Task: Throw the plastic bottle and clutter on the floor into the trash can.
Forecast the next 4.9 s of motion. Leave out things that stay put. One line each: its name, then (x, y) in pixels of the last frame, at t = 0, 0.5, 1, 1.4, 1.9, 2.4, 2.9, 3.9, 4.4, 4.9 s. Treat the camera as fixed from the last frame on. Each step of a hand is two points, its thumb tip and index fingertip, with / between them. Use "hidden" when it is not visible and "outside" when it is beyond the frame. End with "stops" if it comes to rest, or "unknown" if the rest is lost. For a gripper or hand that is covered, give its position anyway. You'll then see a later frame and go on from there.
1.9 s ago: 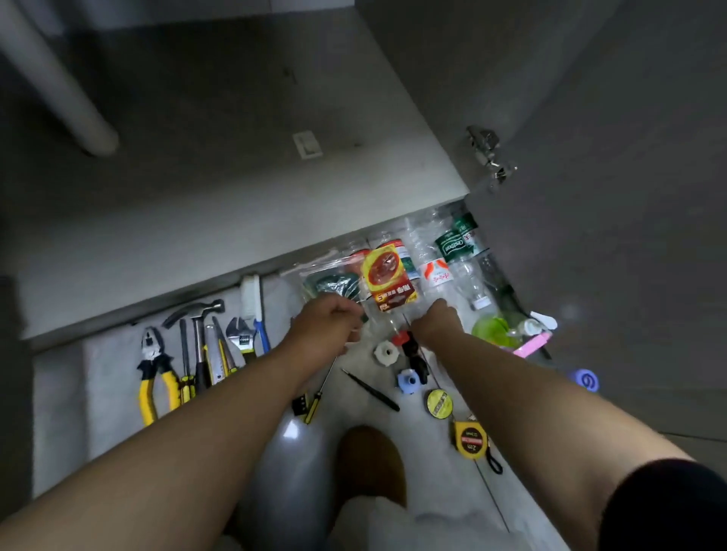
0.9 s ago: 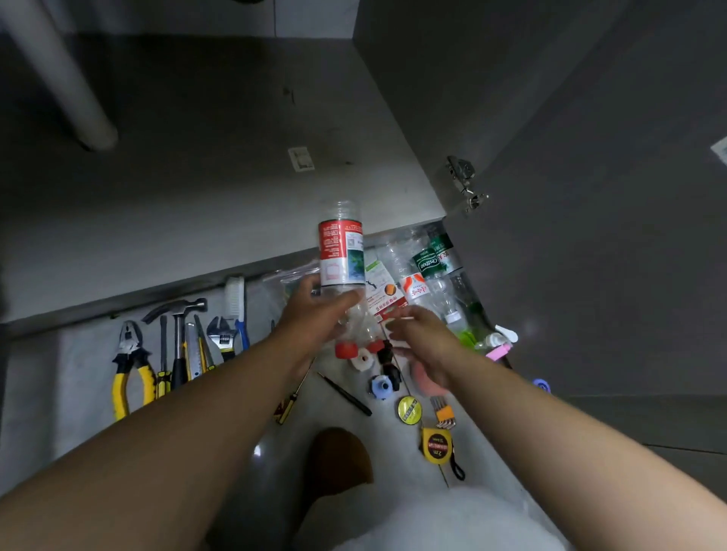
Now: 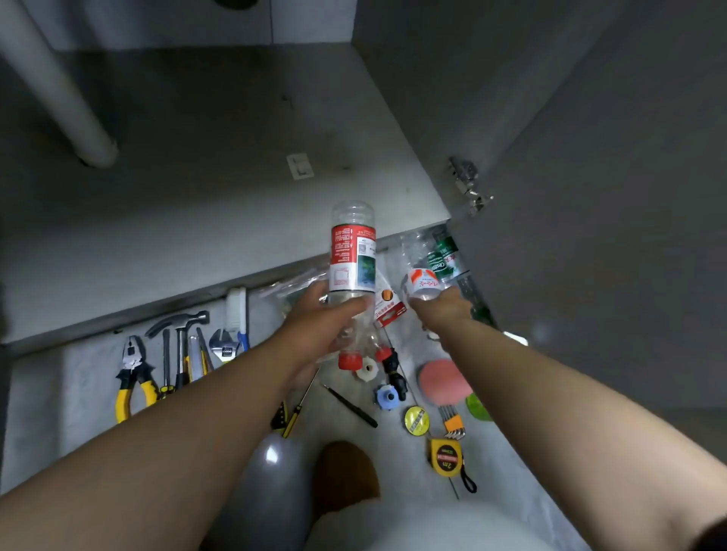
clear bottle with red label and red cap: (352, 278) (635, 352) outside outside outside hidden outside outside outside outside
clear bottle with orange-white label and white cap: (423, 279) outside hidden outside outside outside stops
left hand: (371, 301)/(353, 282) (651, 372)/(586, 345) outside outside outside outside outside outside outside (325, 328)/(334, 335)
right hand: (408, 300)/(449, 293) (662, 377)/(694, 379) outside outside outside outside outside outside outside (405, 369)/(404, 346)

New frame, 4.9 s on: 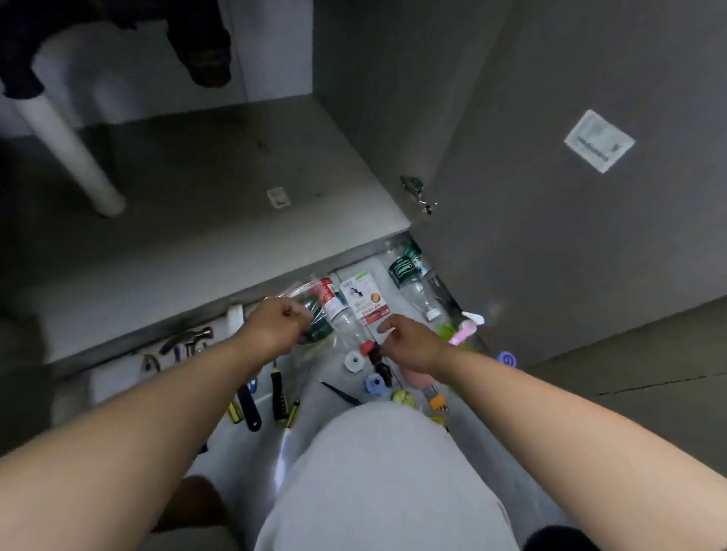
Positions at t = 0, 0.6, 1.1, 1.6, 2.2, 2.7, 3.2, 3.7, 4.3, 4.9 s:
clear bottle with red label and red cap: (340, 312) (340, 312) (306, 291) (285, 294) (445, 231) outside outside outside outside outside
printed cardboard packaging card: (365, 298) (365, 298) (365, 298) (356, 299) (486, 256) outside outside outside outside outside
left hand: (306, 317)/(314, 322) (327, 327)/(325, 323) (331, 301)/(316, 290) (307, 306)/(298, 299) (465, 238)/(458, 251) outside outside outside outside outside
right hand: (376, 346)/(376, 330) (355, 349)/(362, 361) (354, 335)/(349, 325) (365, 309)/(373, 309) (488, 292)/(483, 291) outside outside outside outside outside

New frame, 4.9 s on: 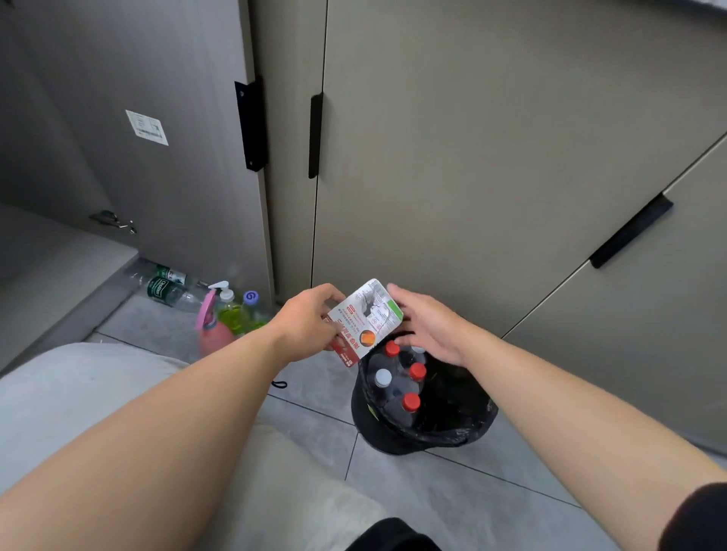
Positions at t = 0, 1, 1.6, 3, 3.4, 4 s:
printed cardboard packaging card: (365, 320) (374, 348) hidden hidden hidden hidden
clear bottle with dark green label and white cap: (169, 293) (169, 293) (169, 293) (124, 357) (125, 359) (107, 359)
clear bottle with green-white label and green cap: (178, 278) (178, 278) (178, 278) (178, 278) (155, 288) (135, 323)
left hand: (339, 321)/(344, 308) (319, 314)/(322, 313) (73, 317)/(82, 320) (87, 328)/(88, 337) (86, 331)/(88, 337) (68, 328)/(76, 337)
right hand: (386, 293)/(372, 307) (378, 329)/(393, 341) (185, 303)/(179, 312) (144, 314)/(152, 295) (155, 316)/(160, 290) (133, 341)/(157, 317)

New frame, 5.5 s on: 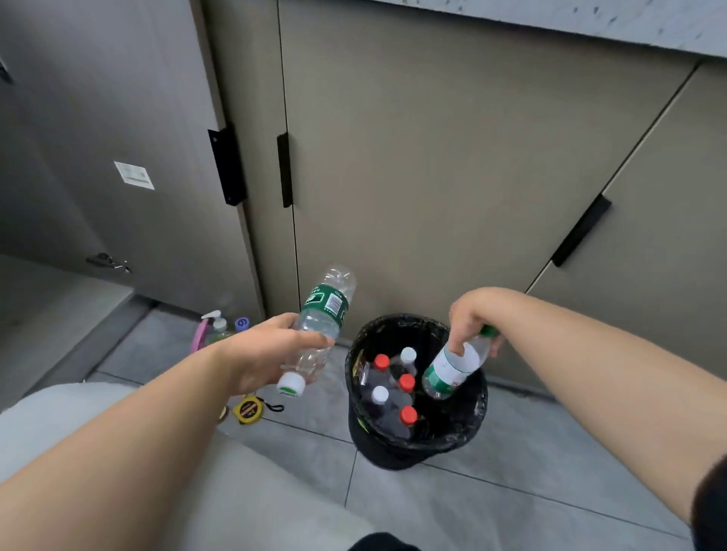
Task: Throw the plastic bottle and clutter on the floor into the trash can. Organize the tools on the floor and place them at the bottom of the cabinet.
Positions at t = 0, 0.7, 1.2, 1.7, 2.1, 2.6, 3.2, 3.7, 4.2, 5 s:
clear bottle with dark green label and white cap: (319, 324) (329, 335) (328, 305) (395, 309) (442, 393) (440, 395) (423, 419) hidden hidden hidden
clear bottle with green-white label and green cap: (456, 364) (426, 384) (424, 375) (424, 375) (424, 375) (424, 375) (424, 375) hidden hidden hidden
pink spray bottle: (200, 335) (200, 335) (200, 335) (200, 335) (200, 335) (200, 335) (200, 335) (200, 335) (200, 335) (118, 363)
left hand: (333, 347)/(324, 331) (327, 345)/(327, 338) (332, 319)/(320, 312) (351, 335)/(347, 337) (330, 355)/(331, 356) (327, 358)/(328, 359) (314, 352)/(313, 353) (157, 314)/(157, 312) (149, 367)/(150, 354) (121, 352)/(100, 345)
right hand: (458, 352)/(476, 342) (431, 375)/(431, 357) (353, 292)/(348, 325) (402, 332)/(407, 308) (467, 390)/(473, 385) (463, 391)/(448, 356) (427, 404)/(426, 395) (269, 332)/(266, 330) (217, 339)/(189, 324) (196, 323)/(193, 312)

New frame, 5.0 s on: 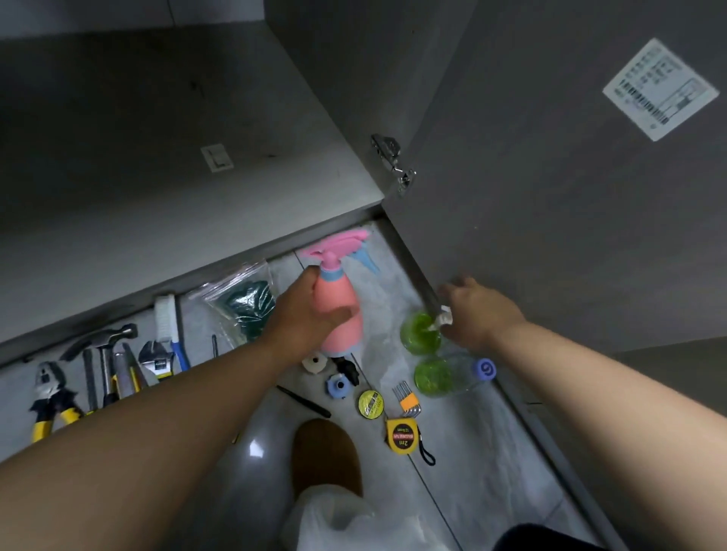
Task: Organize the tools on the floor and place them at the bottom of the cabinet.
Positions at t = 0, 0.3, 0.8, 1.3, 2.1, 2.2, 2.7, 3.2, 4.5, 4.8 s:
pink spray bottle: (336, 298) (304, 287) (290, 304) (308, 305) (380, 266) (387, 265) stops
pump bottle of green soap: (424, 332) (414, 316) (363, 232) stops
left hand: (358, 306)/(340, 275) (320, 284)/(296, 258) (301, 302)/(283, 274) (329, 307)/(309, 277) (306, 302)/(310, 288) (300, 303)/(306, 290) (310, 339)/(319, 326) (321, 392)/(340, 365) (308, 398)/(317, 370) (291, 397)/(297, 387)
right hand: (443, 324)/(442, 299) (433, 288)/(428, 283) (380, 210)/(378, 206) (347, 287)/(327, 262) (363, 282)/(391, 260) (369, 278)/(399, 256) (373, 282)/(398, 283) (410, 393)/(447, 399) (340, 401)/(338, 385) (331, 385)/(333, 383)

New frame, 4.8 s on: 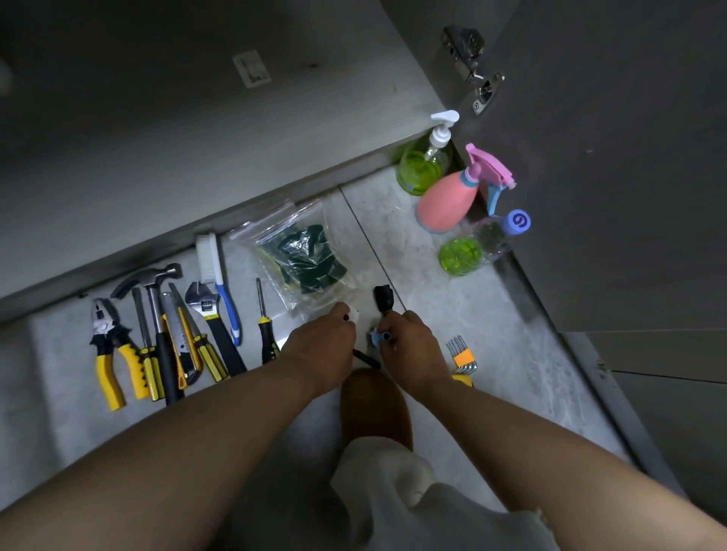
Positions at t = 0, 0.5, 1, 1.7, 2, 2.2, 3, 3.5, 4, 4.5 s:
zip bag of green and yellow sponges: (302, 258) (302, 258) (291, 246) (338, 281) (339, 275) (343, 283) (399, 305) (491, 322) (501, 322) (501, 322)
left hand: (340, 347)/(345, 336) (333, 313)/(332, 320) (302, 246)/(264, 245) (336, 278)/(305, 252) (345, 284)/(331, 251) (328, 258)/(323, 244) (383, 268)/(378, 270) (382, 320)/(382, 322) (399, 335)/(398, 326) (364, 359)/(384, 331)
right hand: (382, 336)/(383, 335) (366, 317)/(367, 311) (307, 257)/(321, 252) (380, 281)/(373, 285) (379, 274)/(370, 245) (381, 278)/(356, 261) (428, 316)/(411, 314) (507, 332)/(498, 335) (558, 379)/(547, 382) (430, 391)/(462, 369)

